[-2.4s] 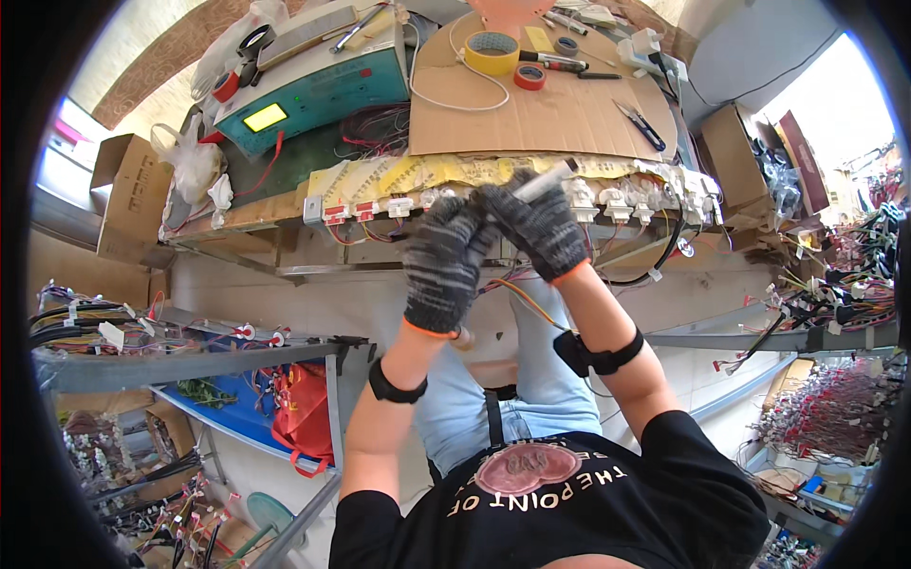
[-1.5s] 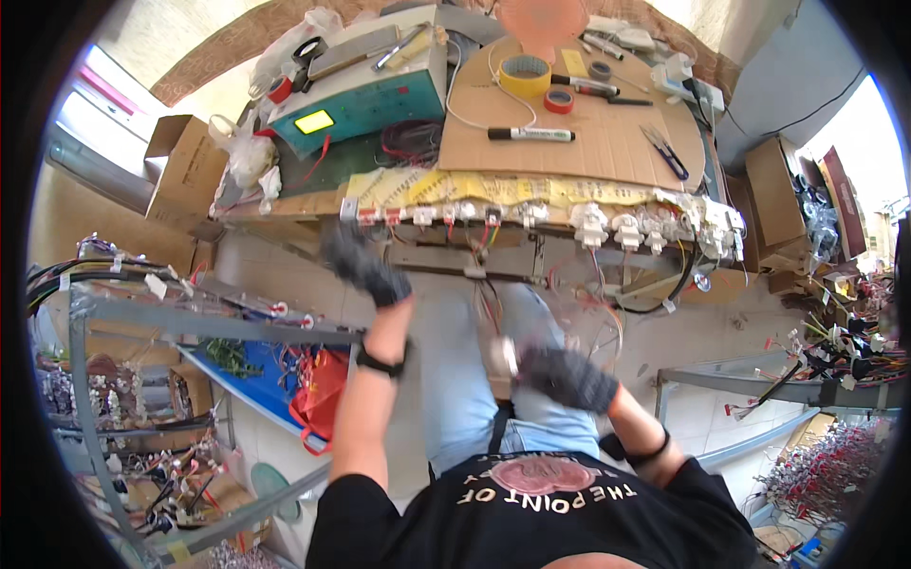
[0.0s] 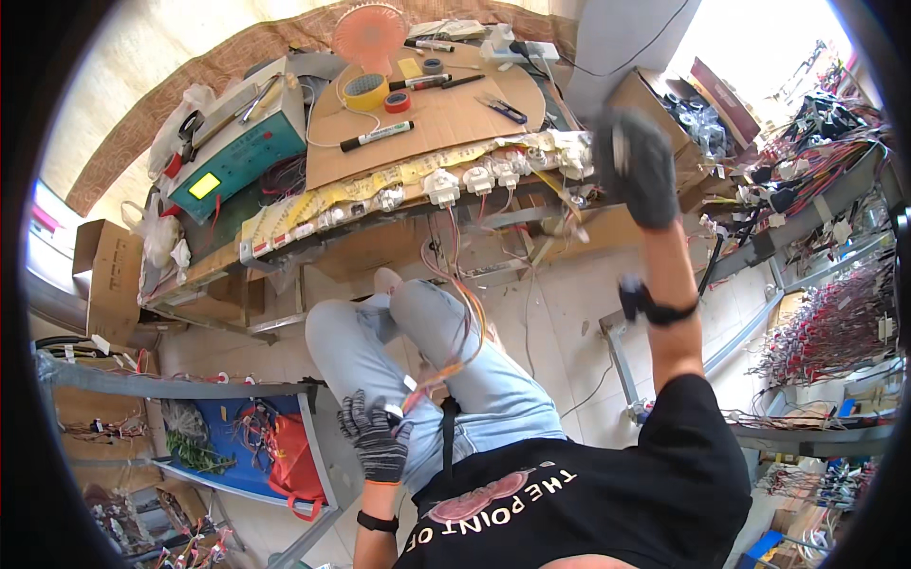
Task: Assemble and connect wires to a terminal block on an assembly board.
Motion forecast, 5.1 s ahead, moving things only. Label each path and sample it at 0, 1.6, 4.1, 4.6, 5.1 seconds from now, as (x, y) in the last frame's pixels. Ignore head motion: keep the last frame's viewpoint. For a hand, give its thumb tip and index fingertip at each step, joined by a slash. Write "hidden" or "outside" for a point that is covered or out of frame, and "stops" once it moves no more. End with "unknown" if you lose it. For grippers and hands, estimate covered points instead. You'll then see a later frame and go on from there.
multicolored wire harness: (467, 313) (551, 354) (863, 292) (895, 287) hidden
left hand: (406, 423)/(382, 400) (506, 429)/(511, 411) (827, 79)/(833, 90) (683, 134)/(696, 106) (292, 566)/(278, 564)
right hand: (613, 139)/(591, 122) (569, 297)/(560, 289) unknown

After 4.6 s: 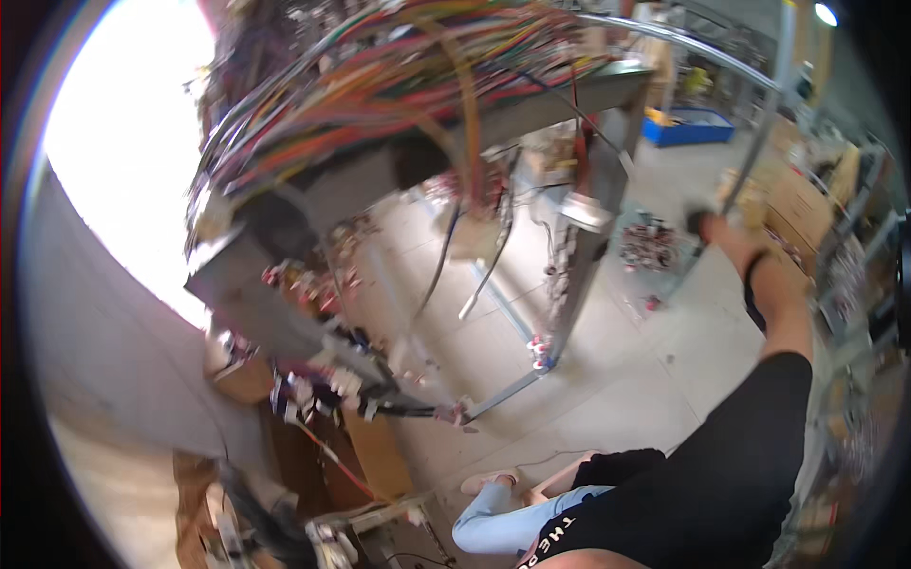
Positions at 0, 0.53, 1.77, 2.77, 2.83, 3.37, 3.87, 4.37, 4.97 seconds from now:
right hand: (696, 226)/(698, 222) (473, 485)/(465, 485) outside outside (379, 564)/(362, 568) (420, 449)/(416, 468) (467, 514)/(464, 504) outside outside

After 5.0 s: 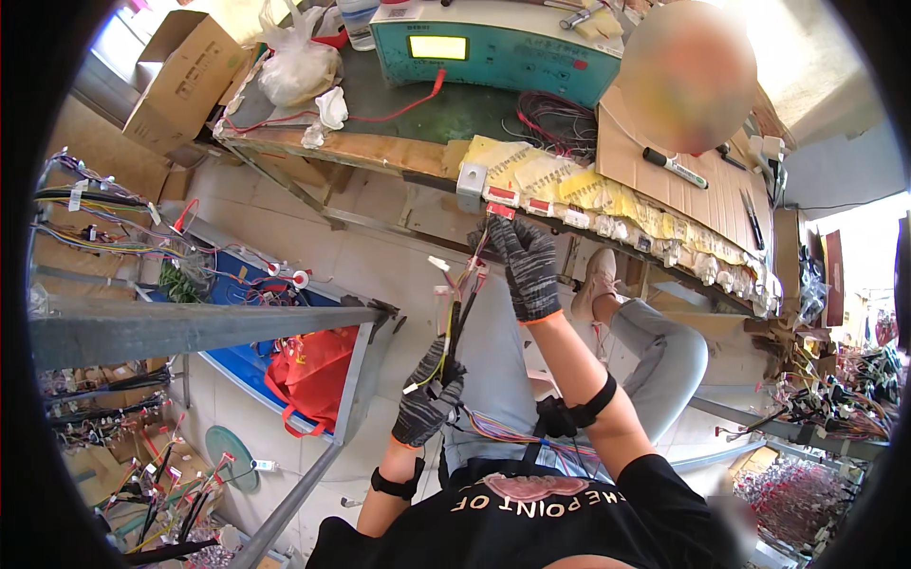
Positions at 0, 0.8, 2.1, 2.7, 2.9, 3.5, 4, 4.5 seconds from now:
multicolored wire harness: (481, 413) (483, 407) (506, 388) (508, 386) (509, 384) (511, 385) (546, 382) (556, 378)
left hand: (459, 384)/(447, 345) (456, 360)/(467, 349) (500, 334)/(496, 319) (497, 319)/(500, 316) (494, 315)/(500, 314) (508, 329)/(506, 321) (536, 333)/(536, 315) (554, 326)/(559, 326)
right hand: (496, 228)/(485, 223) (510, 273)/(504, 258) (573, 245)/(564, 220) (555, 263)/(555, 257) (581, 246)/(573, 249) (578, 239)/(574, 243) (595, 265)/(582, 266) (595, 251)/(584, 252)

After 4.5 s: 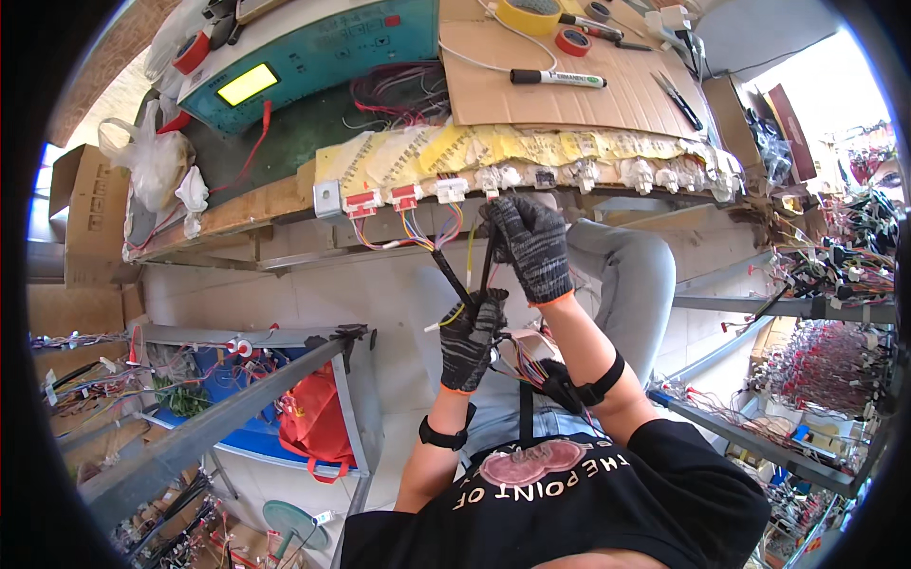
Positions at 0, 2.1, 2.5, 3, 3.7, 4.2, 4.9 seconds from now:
multicolored wire harness: (512, 356) (553, 370) (534, 352) (555, 280) (603, 312) (567, 304) (630, 285)
left hand: (491, 301)/(499, 297) (527, 319)/(526, 359) (468, 322)/(474, 342) (538, 349)/(540, 332) (601, 335)/(603, 324) (603, 299)/(591, 294) (612, 235)/(607, 233)
right hand: (499, 208)/(488, 213) (546, 380)/(525, 376) (562, 258)/(562, 236) (569, 223)/(578, 200) (619, 367)/(605, 342) (550, 358)/(546, 349) (646, 236)/(655, 210)

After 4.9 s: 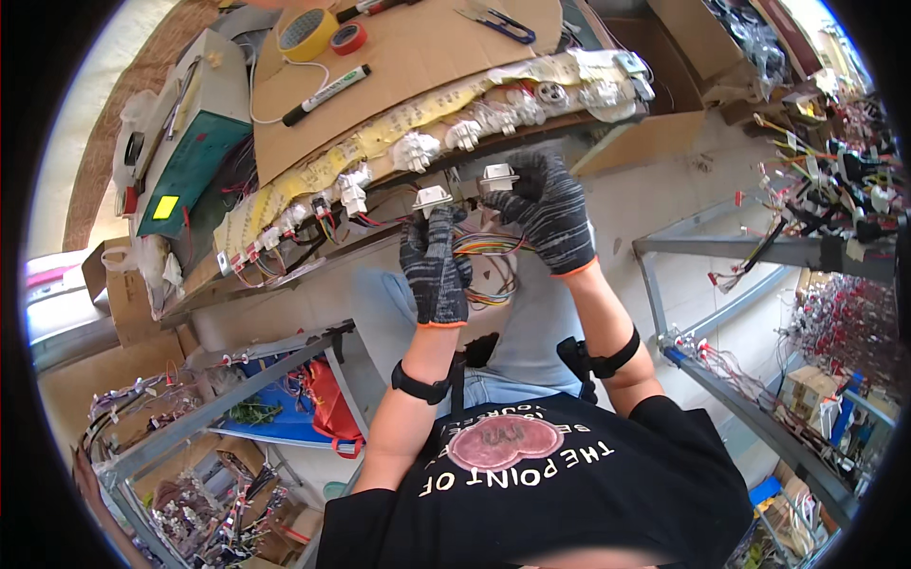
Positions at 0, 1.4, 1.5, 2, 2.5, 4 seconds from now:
multicolored wire harness: (484, 263) (424, 256) (426, 254) (424, 245) (414, 246) (503, 255)
left hand: (440, 216)/(444, 212) (540, 269)/(526, 249) (524, 266)/(518, 253) (530, 242)/(516, 231) (525, 230)/(511, 228) (625, 260)/(627, 239)
right hand: (498, 200)/(509, 164) (529, 308)/(529, 295) (566, 264)/(581, 255) (531, 182)/(536, 157) (518, 162)/(504, 165) (544, 345)/(537, 329)

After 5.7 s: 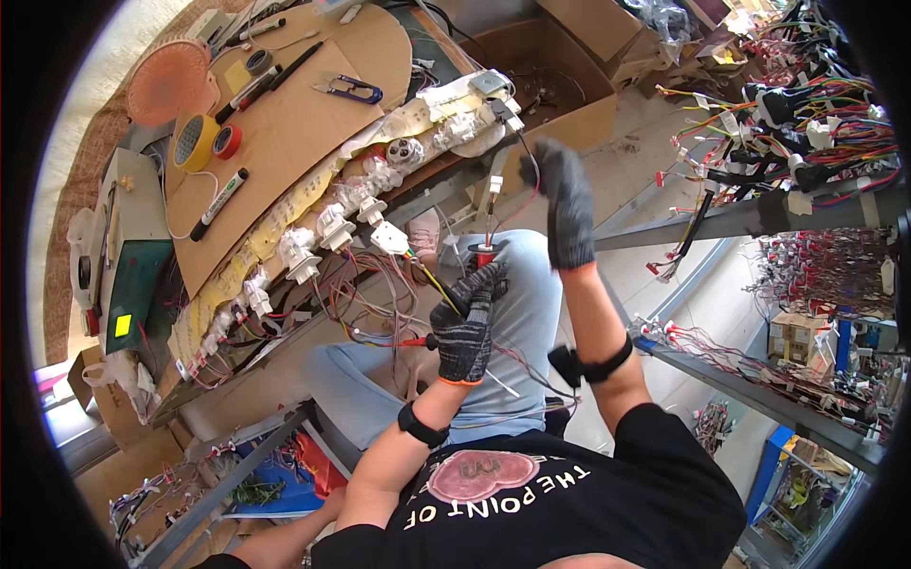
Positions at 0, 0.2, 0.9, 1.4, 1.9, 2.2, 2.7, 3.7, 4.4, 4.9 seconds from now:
multicolored wire harness: (384, 299) (383, 298) (378, 292) (376, 288) (375, 288) (373, 288) (373, 290) (365, 295) (370, 291) (389, 291)
left hand: (493, 288)/(496, 268) (490, 286)/(494, 266) (488, 302)/(498, 275) (488, 274)/(498, 247) (480, 273)/(479, 242) (471, 277)/(471, 255) (435, 292)/(439, 272) (458, 266)/(466, 263) (464, 238)/(489, 249) (333, 376)/(344, 359)
right hand: (538, 150)/(527, 144) (517, 196)/(482, 187) (479, 147)/(477, 166) (465, 185)/(473, 175) (469, 158)/(465, 172) (465, 157)/(464, 174) (484, 170)/(495, 160) (428, 203)/(424, 193) (437, 163)/(417, 120) (461, 151)/(434, 100)

